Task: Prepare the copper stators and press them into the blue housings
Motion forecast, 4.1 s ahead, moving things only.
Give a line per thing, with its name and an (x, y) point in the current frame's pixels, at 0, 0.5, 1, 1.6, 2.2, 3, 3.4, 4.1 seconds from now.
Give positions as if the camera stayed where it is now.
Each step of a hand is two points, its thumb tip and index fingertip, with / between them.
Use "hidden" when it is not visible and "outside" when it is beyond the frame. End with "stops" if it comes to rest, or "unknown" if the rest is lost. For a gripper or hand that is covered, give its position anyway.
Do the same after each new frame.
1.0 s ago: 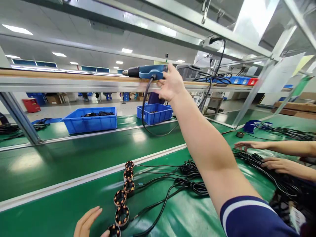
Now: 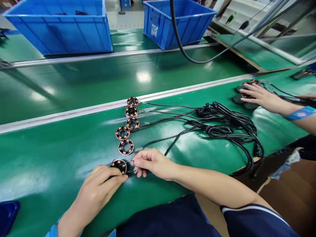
copper stator ring: (123, 133) (123, 133) (123, 133) (125, 132) (126, 137) stops
copper stator ring: (126, 147) (127, 146) (125, 148) (124, 154) stops
left hand: (121, 179)/(127, 178) (127, 157)/(131, 151) (124, 156)/(132, 158) (128, 141)/(128, 134) (121, 142)/(133, 146) (132, 129)/(138, 131) (132, 123)/(136, 119) (135, 112)/(137, 109)
right hand: (133, 163)/(132, 166) (136, 148)/(137, 153) (137, 145)/(138, 148) (148, 124)/(144, 125) (137, 135)/(138, 138) (141, 120)/(144, 124) (150, 104)/(147, 108) (149, 98)/(147, 103)

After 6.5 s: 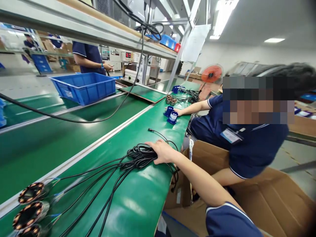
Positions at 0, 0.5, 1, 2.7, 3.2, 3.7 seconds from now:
copper stator ring: (30, 215) (30, 215) (30, 215) (30, 215) (30, 215) (48, 208)
bundle of black power cords: (144, 155) (152, 145) (153, 152) (142, 153) stops
blue plastic housing: hidden hidden outside (95, 159) (114, 147) (130, 136)
right hand: (153, 160)/(144, 143) (162, 149)/(156, 135) (139, 153)/(136, 138) (93, 157)/(99, 145) unknown

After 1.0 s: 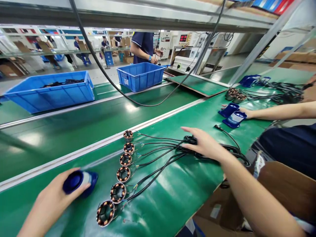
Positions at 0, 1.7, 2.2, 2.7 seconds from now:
bundle of black power cords: (202, 147) (186, 145) stops
blue plastic housing: (80, 182) (143, 135) (159, 130) (177, 124)
left hand: (87, 182)/(79, 172) (115, 160)/(113, 144) unknown
right hand: (182, 144)/(181, 128) (141, 133)/(145, 124) unknown

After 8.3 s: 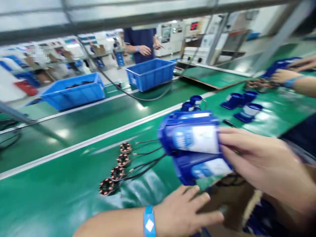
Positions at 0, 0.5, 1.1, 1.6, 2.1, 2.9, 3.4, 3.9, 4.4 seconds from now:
copper stator ring: (125, 149) (125, 149) (125, 149) (126, 146) (131, 135) hidden hidden hidden hidden
copper stator ring: (123, 160) (123, 160) (123, 160) (123, 160) (123, 160) (123, 160) (123, 160) (130, 154) (127, 147)
blue plastic housing: hidden (83, 179) (89, 175) (110, 149) (131, 142) (141, 138) (157, 122) stops
blue plastic housing: hidden (79, 158) (78, 159) (78, 159) (78, 159) (78, 159) (97, 158) (112, 154) (126, 154)
blue plastic housing: (190, 135) (62, 172) (60, 168) stops
blue plastic housing: (202, 168) (55, 195) (62, 185) stops
left hand: (205, 223)/(221, 211) (89, 201)/(88, 194) (78, 183)/(81, 178) (114, 151)/(104, 135) (134, 145)/(122, 121) (81, 165)/(81, 145) (102, 164)/(102, 147) (113, 160)/(112, 148) (123, 156)/(122, 151)
right hand: (191, 141)/(175, 140) (64, 179)/(64, 185) (90, 144)/(84, 146) (126, 151)/(125, 141) (131, 141)/(130, 131) (141, 137)/(144, 129) (136, 161)/(127, 155) (130, 158)/(127, 150) (127, 155)/(127, 143)

